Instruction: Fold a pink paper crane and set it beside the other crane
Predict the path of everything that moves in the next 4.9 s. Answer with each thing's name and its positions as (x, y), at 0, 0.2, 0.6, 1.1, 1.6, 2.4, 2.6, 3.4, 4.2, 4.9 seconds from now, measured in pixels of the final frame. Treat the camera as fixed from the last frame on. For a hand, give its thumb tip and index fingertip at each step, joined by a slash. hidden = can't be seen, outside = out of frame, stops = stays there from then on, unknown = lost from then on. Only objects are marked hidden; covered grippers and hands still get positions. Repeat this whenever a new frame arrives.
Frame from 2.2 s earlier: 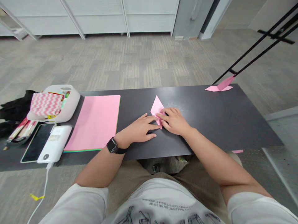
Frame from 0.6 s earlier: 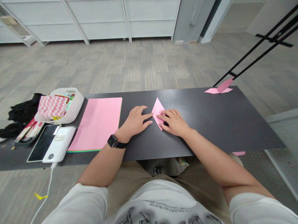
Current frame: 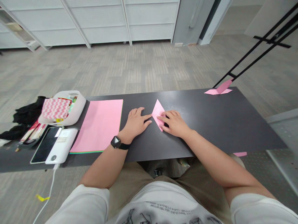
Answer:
left hand: (150, 121)/(151, 115) (155, 124)/(159, 119) (155, 131)/(162, 129) (156, 136)/(162, 132) (159, 129)/(162, 128) (152, 119)/(152, 115) (152, 119)/(152, 115) (152, 118)/(153, 119) (153, 121)/(153, 123) (150, 120)/(151, 118)
right hand: (161, 126)/(157, 119) (160, 125)/(157, 119) (161, 127)/(157, 119) (164, 127)/(158, 119) (164, 121)/(162, 117) (162, 117)/(159, 113) (162, 117)/(160, 116) (161, 118)/(160, 119) (162, 122)/(159, 122) (160, 122)/(159, 123)

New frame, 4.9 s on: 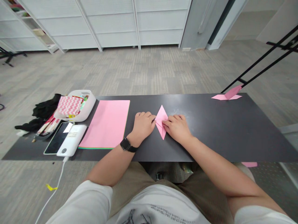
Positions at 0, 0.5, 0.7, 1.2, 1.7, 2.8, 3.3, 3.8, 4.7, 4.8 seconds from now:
left hand: (155, 121)/(156, 120) (151, 123)/(156, 124) (150, 123)/(155, 123) (158, 126)/(160, 125) (157, 126)/(160, 124) (156, 119)/(157, 119) (157, 121)/(159, 120) (159, 121)/(160, 119) (158, 122)/(159, 123) (157, 122)/(159, 124)
right hand: (165, 124)/(164, 125) (164, 125)/(163, 125) (164, 125)/(163, 125) (164, 124)/(163, 124) (166, 124)/(166, 126) (167, 120)/(165, 119) (167, 120)/(165, 120) (168, 121)/(165, 119) (172, 122)/(170, 123) (173, 123)/(170, 124)

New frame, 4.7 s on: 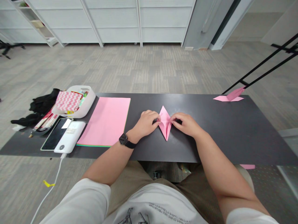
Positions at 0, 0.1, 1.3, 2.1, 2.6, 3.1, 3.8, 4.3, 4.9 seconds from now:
left hand: (159, 121)/(159, 123) (158, 122)/(160, 123) (159, 125)/(165, 123) (163, 131)/(163, 125) (163, 126)/(161, 126) (163, 124)/(162, 125) (161, 119)/(160, 120) (161, 117)/(161, 118) (162, 120)/(164, 117)
right hand: (173, 122)/(171, 123) (174, 123)/(171, 124) (171, 124)/(166, 122) (170, 131)/(167, 122) (171, 126)/(168, 124) (172, 122)/(170, 123) (171, 122)/(169, 117) (170, 118)/(174, 124) (171, 119)/(174, 125)

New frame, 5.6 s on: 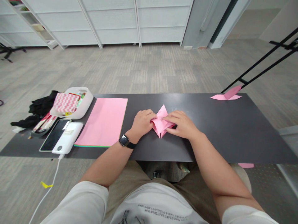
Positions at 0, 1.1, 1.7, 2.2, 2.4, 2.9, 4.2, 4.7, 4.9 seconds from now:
partly folded pink origami paper: (161, 123) (163, 122) (163, 118) (163, 119) (163, 119) (164, 118) stops
left hand: (151, 120)/(156, 120) (156, 118)/(154, 122) (159, 119)/(158, 121) (153, 117)/(157, 115) (154, 118)/(155, 119) (155, 121)/(156, 122) (163, 127)/(164, 126) stops
right hand: (165, 127)/(161, 121) (166, 119)/(166, 111) (162, 121)/(159, 120) (161, 132)/(161, 127) (168, 128)/(164, 129) (171, 121)/(172, 122) (166, 123)/(166, 124) stops

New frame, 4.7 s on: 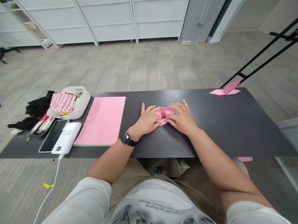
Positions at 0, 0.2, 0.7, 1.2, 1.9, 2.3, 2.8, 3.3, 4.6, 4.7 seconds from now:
partly folded pink origami paper: (164, 116) (164, 116) (164, 116) (163, 116) (159, 112) (159, 111) (160, 111) (159, 111) (164, 122) (165, 122)
left hand: (161, 123)/(162, 122) (161, 124)/(162, 122) (159, 122)/(161, 123) (160, 125)/(160, 124) (150, 115)/(151, 116) (149, 113)/(149, 114) (153, 115)/(155, 114) (160, 123)/(159, 115) (157, 124)/(164, 123) (157, 124)/(164, 124)
right hand: (166, 119)/(166, 120) (166, 119)/(166, 120) (166, 119)/(166, 120) (166, 120)/(166, 121) (167, 117)/(168, 118) (171, 114)/(172, 114) (171, 116)/(171, 115) (173, 117)/(174, 118) (162, 108)/(158, 110) (162, 107)/(158, 109)

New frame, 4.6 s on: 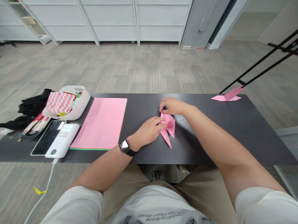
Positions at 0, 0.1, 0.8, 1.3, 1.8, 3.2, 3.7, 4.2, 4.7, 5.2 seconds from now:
left hand: (159, 129)/(167, 128) (160, 129)/(167, 128) (162, 128)/(165, 126) (162, 129)/(164, 123) (161, 129)/(164, 124) (163, 133)/(165, 121) (162, 133)/(165, 121) (163, 133)/(164, 121) (163, 126)/(162, 115) (163, 130)/(163, 116)
right hand: (164, 111)/(160, 113) (164, 111)/(160, 113) (163, 115)/(160, 115) (163, 114)/(159, 113) (164, 112)/(160, 113) (168, 118)/(164, 119) (166, 125)/(170, 130) stops

